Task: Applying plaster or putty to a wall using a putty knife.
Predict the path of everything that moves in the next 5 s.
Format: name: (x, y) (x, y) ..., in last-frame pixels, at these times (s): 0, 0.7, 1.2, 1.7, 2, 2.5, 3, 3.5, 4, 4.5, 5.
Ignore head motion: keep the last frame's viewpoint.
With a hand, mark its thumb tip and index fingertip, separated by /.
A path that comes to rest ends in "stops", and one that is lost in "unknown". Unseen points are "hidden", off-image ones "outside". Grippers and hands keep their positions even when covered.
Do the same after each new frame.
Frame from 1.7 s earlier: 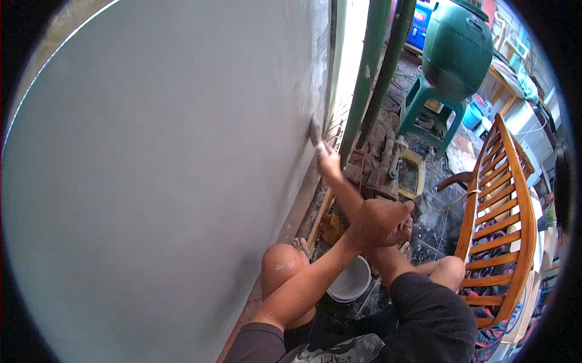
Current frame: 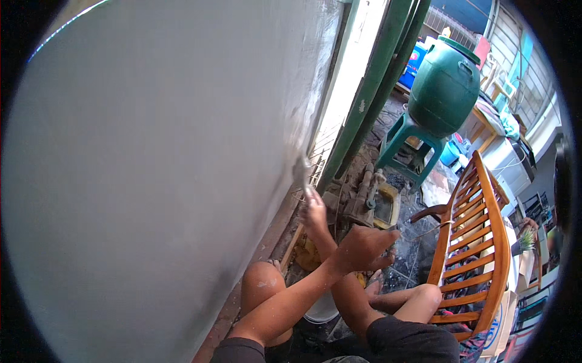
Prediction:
wide paint brush: (304, 177) (277, 202) (292, 204) (339, 230) (345, 276) (315, 293) (305, 301) (326, 292) (322, 294) (326, 290) (327, 289)
left hand: (395, 256)/(396, 234) (399, 255)/(405, 234) (415, 262)/(418, 244) (436, 230)/(429, 214) (384, 202)/(381, 196) (364, 194)/(359, 188) (357, 193)/(352, 190) (368, 188)/(358, 188) (369, 214)/(368, 208) (365, 212)/(365, 204) (369, 215)/(369, 204)
right hand: (308, 194)/(307, 187) (277, 223)/(280, 213) (293, 214)/(295, 206) (351, 248)/(348, 240) (364, 278)/(368, 276) (323, 293)/(323, 293) (311, 308)/(312, 309) (334, 289)/(336, 290) (334, 289)/(335, 291) (336, 288)/(336, 290) (337, 284)/(341, 283)

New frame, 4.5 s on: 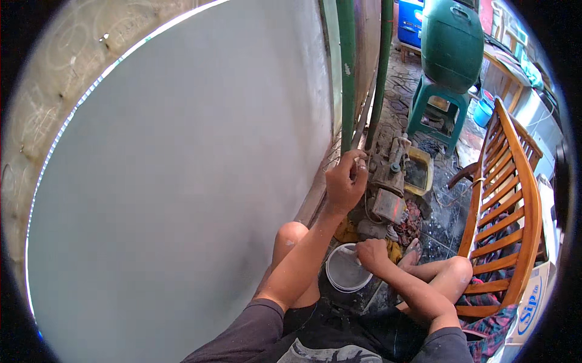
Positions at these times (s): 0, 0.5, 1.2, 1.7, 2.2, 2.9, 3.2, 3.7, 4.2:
wide paint brush: (353, 255) (354, 255) (360, 256) (362, 256) hidden hidden hidden (368, 252) (357, 259)
left hand: (362, 163)/(361, 155) (367, 166)/(365, 154) (374, 170)/(369, 157) (379, 183)/(376, 172) (392, 191)/(384, 177) (387, 195)/(381, 186) (376, 214)/(370, 209) (365, 200)/(360, 199) (398, 179)/(390, 182)
right hand: (362, 254)/(364, 255) (364, 249)/(368, 248) (368, 246)/(373, 243) (372, 244)/(375, 243) (368, 243)/(370, 234) (376, 235)/(370, 230) (329, 214)/(328, 210) (379, 246)/(383, 246) (366, 258)/(367, 259)

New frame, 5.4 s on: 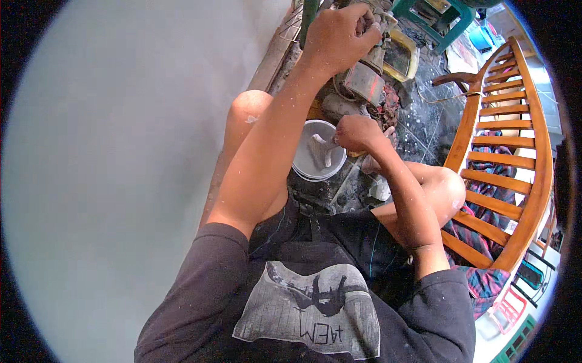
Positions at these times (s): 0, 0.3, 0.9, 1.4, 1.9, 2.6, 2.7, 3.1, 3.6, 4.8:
left hand: (378, 25)/(366, 24) (385, 40)/(373, 32) (383, 20)/(372, 17) (382, 19)/(370, 12) (378, 34)/(367, 19) (405, 47)/(394, 43) (404, 43)/(390, 41) (412, 47)/(403, 43) (397, 47)/(389, 41) (402, 45)/(394, 41)
right hand: (341, 139)/(346, 136) (330, 140)/(331, 140) (349, 154)/(349, 153) (340, 146)/(343, 147) (339, 149)/(345, 150) (350, 143)/(347, 138) (354, 144)/(352, 141) (358, 138)/(352, 131) (357, 139)/(351, 135) (356, 135)/(355, 131)

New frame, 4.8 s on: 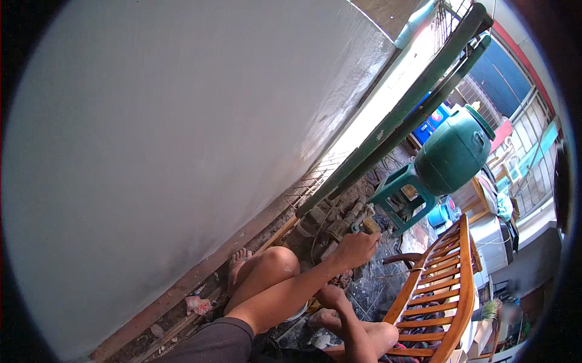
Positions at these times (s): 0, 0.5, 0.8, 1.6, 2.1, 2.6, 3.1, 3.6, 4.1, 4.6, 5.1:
wide paint brush: hidden hidden (325, 300) (315, 300) (320, 294) (316, 296) (311, 305) (318, 307) (313, 305) (318, 305) (317, 303)
right hand: (317, 295)/(316, 292) (325, 291)/(323, 289) (338, 300)/(334, 298) (330, 298)/(330, 304) (328, 296)/(332, 294) (328, 300)/(330, 298) (330, 309)/(331, 309) (331, 312)/(331, 314) (324, 303)/(329, 301) (332, 309)/(336, 306) (331, 308)/(337, 306)

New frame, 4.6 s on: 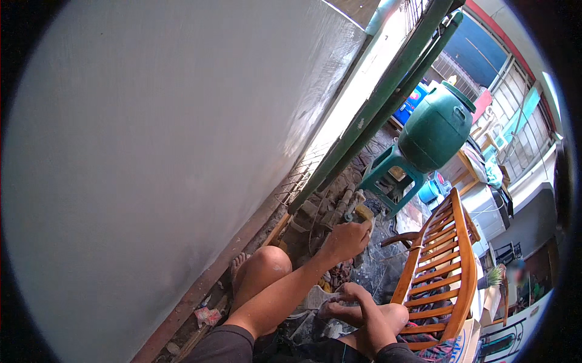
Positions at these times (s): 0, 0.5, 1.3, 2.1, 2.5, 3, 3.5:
wide paint brush: (322, 296) (321, 295) (317, 296) (316, 294) (321, 291) (296, 212) (295, 166)
left hand: (368, 232)/(365, 228) (365, 234)/(362, 230) (363, 235)/(360, 230) (367, 239)/(364, 233) (371, 241)/(367, 236) (370, 267)/(370, 263) (357, 248)/(357, 239)
right hand: (337, 298)/(339, 294) (335, 298)/(341, 294) (331, 297)/(340, 296) (333, 295)/(338, 291) (336, 296)/(338, 291) (301, 231)/(302, 226) (294, 176)/(294, 175)

